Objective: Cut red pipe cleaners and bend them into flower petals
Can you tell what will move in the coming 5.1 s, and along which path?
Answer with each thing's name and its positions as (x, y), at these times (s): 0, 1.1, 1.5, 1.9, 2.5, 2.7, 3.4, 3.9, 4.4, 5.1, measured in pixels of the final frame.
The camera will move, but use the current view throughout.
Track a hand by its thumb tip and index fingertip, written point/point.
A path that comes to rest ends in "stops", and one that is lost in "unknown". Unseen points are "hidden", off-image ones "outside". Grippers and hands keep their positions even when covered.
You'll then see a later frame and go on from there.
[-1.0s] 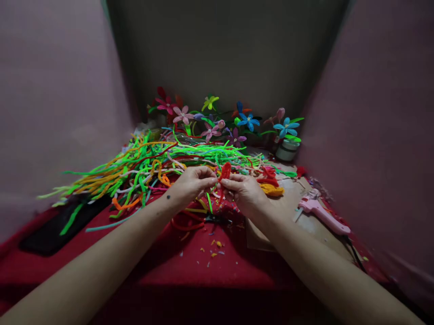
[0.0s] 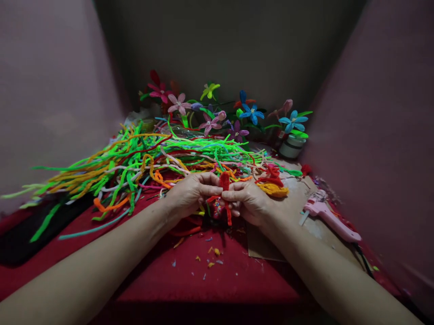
red pipe cleaner petal: (224, 185) (221, 193) (220, 195) (219, 196) (222, 193) (224, 189) (223, 192) (227, 194) (229, 194) (220, 190)
left hand: (226, 193)/(220, 188) (226, 181)/(224, 187) (223, 177)/(217, 185) (226, 179)/(218, 186) (222, 180)/(215, 190) (223, 184)/(218, 187) (221, 195)/(214, 199) (225, 191)/(220, 188) (223, 187)/(228, 184) (218, 183)/(211, 192)
right hand: (221, 196)/(230, 197) (216, 200)/(226, 204) (223, 191)/(218, 194) (218, 194)/(217, 200) (221, 190)/(224, 191) (222, 188)/(225, 190) (223, 196)/(226, 195) (224, 201)/(226, 198) (226, 203)/(227, 199) (223, 188)/(222, 192)

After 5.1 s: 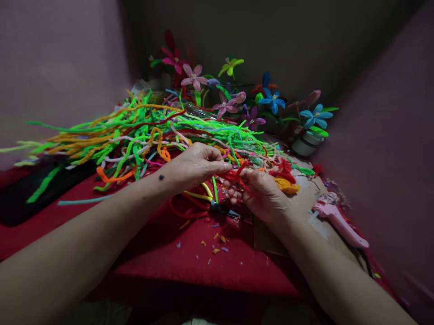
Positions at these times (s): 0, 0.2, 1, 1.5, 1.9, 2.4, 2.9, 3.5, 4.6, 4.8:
red pipe cleaner petal: (236, 176) (240, 174) (242, 175) (240, 175) (241, 175) (240, 171) (249, 165) (247, 164) (243, 168) (242, 168)
scissors with red and yellow handles: (212, 207) (212, 207) (212, 207) (212, 207) (212, 207) (212, 207) (213, 201) (220, 173) (217, 177) (217, 178)
left hand: (234, 169)/(226, 177) (237, 169)/(228, 178) (234, 175)/(234, 173) (233, 175)/(232, 178) (234, 177)/(230, 181) (223, 173)/(222, 176) (194, 194)/(194, 195) (198, 177)/(215, 163) (194, 185)/(210, 168) (196, 186)/(211, 169)
right hand: (241, 174)/(237, 179) (235, 178)/(235, 178) (237, 175)/(237, 185) (236, 178)/(235, 187) (236, 179)/(236, 188) (240, 175)/(242, 178) (254, 167)/(257, 170) (249, 172)/(250, 176) (242, 175)/(243, 177) (242, 175)/(243, 176)

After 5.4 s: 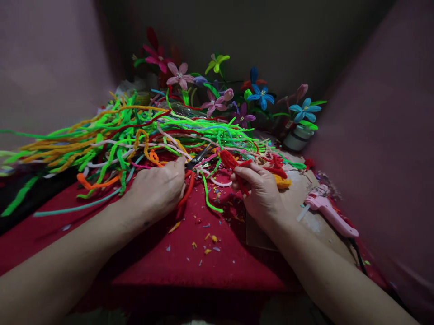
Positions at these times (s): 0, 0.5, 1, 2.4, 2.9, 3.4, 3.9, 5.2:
red pipe cleaner petal: (233, 163) (228, 164) (227, 164) (211, 173) (215, 184) (213, 185) (215, 186) (223, 175)
left hand: (183, 179)/(184, 162) (213, 177)/(209, 177) (212, 181)/(210, 189) (222, 178)/(217, 187) (220, 168)/(217, 172) (217, 171)/(214, 179) (221, 173)/(214, 183) (218, 186)/(212, 194)
right hand: (235, 169)/(238, 172) (230, 170)/(231, 172) (230, 172)/(226, 170) (212, 189)/(211, 197) (215, 188)/(217, 197) (208, 190)/(216, 205) (209, 195)/(222, 210) (216, 182)/(223, 188)

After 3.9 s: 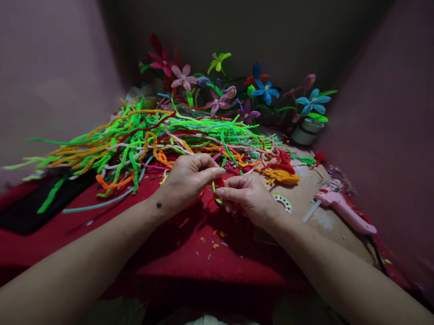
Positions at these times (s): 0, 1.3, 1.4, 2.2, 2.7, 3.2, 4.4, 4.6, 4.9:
red pipe cleaner petal: (220, 182) (228, 171) (229, 170) (229, 166) (221, 168) (215, 165) (228, 187) stops
left hand: (225, 169)/(219, 179) (223, 183)/(217, 190) (220, 181)/(216, 189) (215, 178)/(207, 184) (223, 178)/(227, 180) (229, 173)/(223, 176) (229, 193)/(218, 201) (232, 190)/(217, 197) (232, 190)/(215, 198)
right hand: (214, 191)/(228, 205) (221, 178)/(228, 185) (222, 178)/(228, 186) (229, 177)/(232, 175) (226, 178)/(226, 176) (220, 180)/(225, 186) (226, 171)/(226, 179) (233, 167)/(234, 175) (233, 168)/(236, 174)

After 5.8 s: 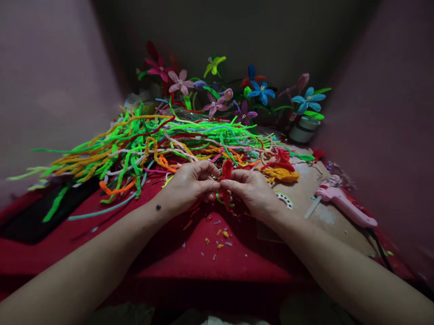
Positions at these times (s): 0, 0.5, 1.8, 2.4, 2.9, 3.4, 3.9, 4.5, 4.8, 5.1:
red pipe cleaner petal: (227, 174) (225, 180) (226, 180) (232, 170) (242, 165) (238, 170) (232, 166) (222, 187) (226, 183) (228, 182)
left hand: (225, 186)/(221, 179) (220, 194)/(218, 199) (231, 174)/(227, 177) (226, 179)/(220, 182) (219, 165)/(213, 170) (237, 194)/(224, 206) (230, 174)/(226, 181) (222, 181)/(221, 177) (225, 191)/(220, 186) (220, 189)/(222, 182)
right hand: (220, 181)/(227, 190) (219, 188)/(226, 198) (219, 188)/(228, 204) (226, 174)/(231, 187) (234, 167)/(241, 172) (230, 171)/(236, 175) (233, 169)/(232, 178) (229, 182)/(232, 169) (238, 172)/(241, 162) (237, 170)/(242, 163)

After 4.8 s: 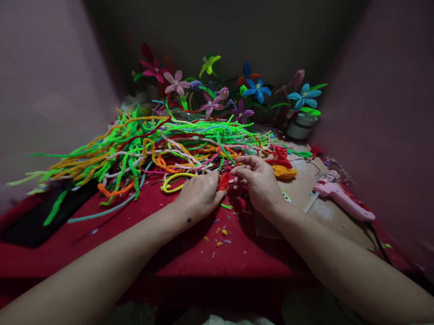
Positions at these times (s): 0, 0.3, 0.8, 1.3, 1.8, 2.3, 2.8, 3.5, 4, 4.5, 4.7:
red pipe cleaner petal: (224, 181) (225, 181) (227, 173) (227, 173) (225, 172) (227, 175) (229, 175) (225, 170) (229, 170) (218, 157) (225, 162)
left hand: (223, 190)/(218, 185) (218, 187)/(219, 181) (229, 181)/(223, 167) (225, 180)/(223, 180) (217, 177)/(220, 176) (218, 181)/(221, 186) (217, 182)/(220, 186) (223, 176)/(220, 182) (226, 174)/(224, 175) (215, 162)/(210, 162) (220, 166)/(218, 168)
right hand: (234, 170)/(238, 161) (234, 168)/(238, 162) (233, 162)/(234, 166) (231, 166)/(233, 176) (225, 171)/(226, 174) (225, 180)/(222, 180) (224, 180)/(226, 182) (227, 168)/(228, 171) (220, 179)/(224, 188) (218, 182)/(215, 183) (227, 168)/(224, 169)

